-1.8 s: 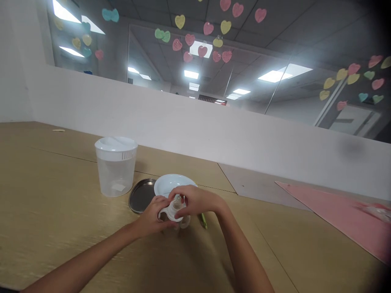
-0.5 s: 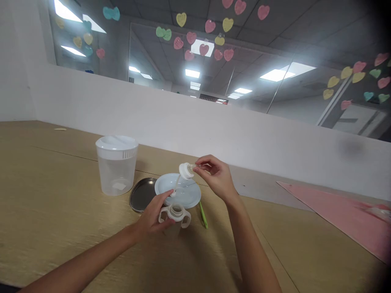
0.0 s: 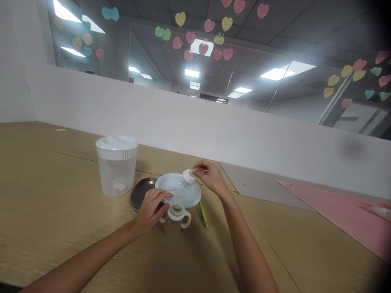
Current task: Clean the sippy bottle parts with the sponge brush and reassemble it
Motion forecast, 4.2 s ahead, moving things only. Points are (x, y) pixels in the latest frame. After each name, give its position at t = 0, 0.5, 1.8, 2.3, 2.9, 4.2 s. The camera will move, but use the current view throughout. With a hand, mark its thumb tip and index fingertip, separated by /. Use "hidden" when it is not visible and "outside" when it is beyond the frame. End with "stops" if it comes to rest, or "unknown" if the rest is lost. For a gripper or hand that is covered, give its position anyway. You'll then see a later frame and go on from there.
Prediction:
white screw collar ring: (188, 176) (190, 184) (162, 193) (160, 188) (165, 197) (173, 198)
clear silicone nipple: (193, 173) (193, 179) (165, 189) (181, 185) hidden hidden
translucent pitcher with white lid: (117, 165) (117, 165) (117, 165) (117, 165) (117, 165) (125, 159)
left hand: (169, 203)/(173, 197) (166, 200)/(172, 196) (164, 199)/(164, 185) (162, 192)/(161, 179) (165, 195)/(165, 191) (131, 175)/(103, 160)
right hand: (193, 171)/(194, 169) (194, 178)/(192, 175) (167, 189)/(163, 187) (179, 186)/(180, 182) (178, 201)/(179, 198) (175, 204)/(170, 189)

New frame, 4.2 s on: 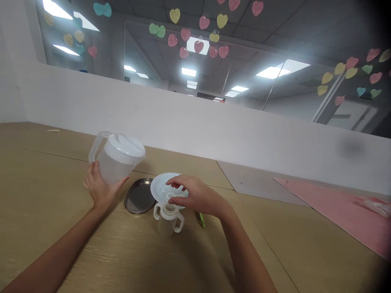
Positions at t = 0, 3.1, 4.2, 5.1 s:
yellow sponge brush with green handle: (200, 218) (200, 218) (199, 207) (205, 184)
translucent pitcher with white lid: (119, 160) (110, 164) stops

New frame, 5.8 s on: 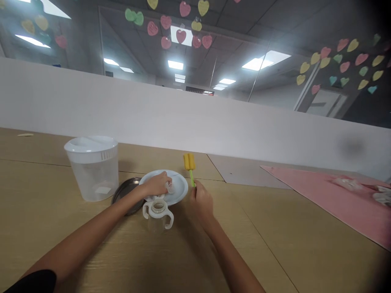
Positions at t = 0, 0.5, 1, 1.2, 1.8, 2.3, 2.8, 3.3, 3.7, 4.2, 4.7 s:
straw with weighted ball: (169, 186) (164, 164) (153, 155) (145, 166) (148, 165) (125, 169) (120, 184) (119, 192) stops
clear dome cap: hidden hidden hidden hidden hidden hidden hidden hidden hidden (159, 179) (137, 177)
yellow sponge brush with green handle: (191, 172) (184, 171) (182, 171) (178, 174) (166, 180) (171, 179) (169, 181) (172, 178) (180, 175) (176, 176) (167, 181)
left hand: (166, 189)/(169, 187) (172, 167)/(172, 166) (160, 159)/(156, 166) (158, 161)/(154, 169) (162, 153)/(157, 153) (135, 170)/(134, 168) (133, 184)/(133, 179) unknown
right hand: (195, 189)/(193, 182) (189, 189)/(187, 181) (185, 191)/(184, 180) (183, 191)/(182, 181) (179, 196)/(175, 186) (182, 193)/(181, 190) (181, 193)/(181, 193) (184, 191)/(184, 192) (188, 188)/(188, 188) (187, 189)/(187, 190) (181, 192)/(180, 187)

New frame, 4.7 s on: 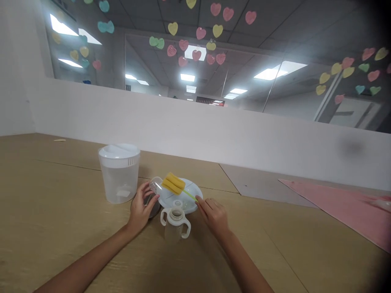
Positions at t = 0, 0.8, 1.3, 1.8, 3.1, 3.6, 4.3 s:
yellow sponge brush with green handle: (183, 190) (178, 198) (178, 200) (178, 202) (182, 195) (191, 187) (186, 190)
left hand: (156, 195)/(149, 181) (155, 196)/(147, 181) (155, 197)/(149, 181) (153, 196)/(153, 183) (138, 198)/(150, 187) (139, 196)/(150, 187) (145, 197)/(152, 188)
right hand: (198, 203)/(196, 197) (196, 207)/(191, 201) (195, 208)/(191, 203) (196, 208)/(192, 204) (198, 205)/(196, 202) (201, 201)/(199, 199) (192, 203)/(194, 209)

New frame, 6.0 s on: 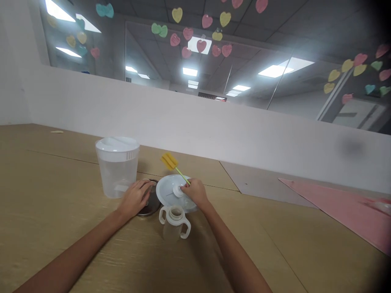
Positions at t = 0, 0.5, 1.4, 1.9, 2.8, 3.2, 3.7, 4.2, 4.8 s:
white screw collar ring: (178, 190) (178, 197) (187, 193) (187, 195) (187, 198) stops
clear silicone nipple: hidden hidden hidden hidden hidden (162, 197) (154, 183) (157, 188) (156, 185)
yellow sponge brush with green handle: (177, 170) (173, 178) (181, 179) (179, 175) (174, 165) (161, 173) (185, 166) (184, 193) (180, 193)
left hand: (150, 190)/(155, 184) (155, 195)/(160, 195) (156, 197)/(160, 197) (156, 197)/(159, 197) (155, 195)/(160, 193) (159, 203)/(160, 196) (151, 188)/(150, 187) (153, 193)/(157, 188) (152, 190)/(155, 184)
right hand: (183, 188)/(185, 190) (183, 192)/(185, 193) (195, 189)/(193, 188) unknown

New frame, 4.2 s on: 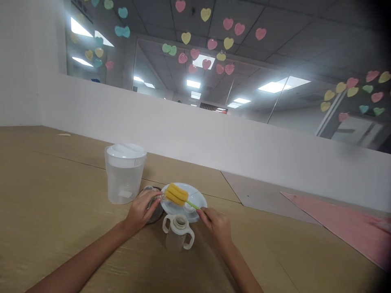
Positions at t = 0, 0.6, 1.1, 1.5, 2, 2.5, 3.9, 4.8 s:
white screw collar ring: (190, 208) (190, 208) (190, 208) (190, 208) (190, 208) (191, 207) (165, 197) (148, 200)
yellow sponge brush with green handle: (188, 202) (184, 201) (198, 194) (196, 196) (197, 196) (199, 194) (184, 206) (189, 199)
left hand: (159, 200)/(162, 195) (157, 197)/(161, 192) (152, 193)/(156, 189) (148, 200)/(151, 196) (151, 198)/(147, 198) (187, 203)/(188, 203) (164, 201)/(164, 190) (149, 197)/(147, 192)
right hand: (201, 210)/(199, 213) (198, 211)/(201, 215) (206, 207)/(210, 208) (205, 207)/(209, 209) (206, 207)/(210, 210) (208, 206)/(211, 209) (197, 215)/(202, 217) (199, 212)/(203, 212)

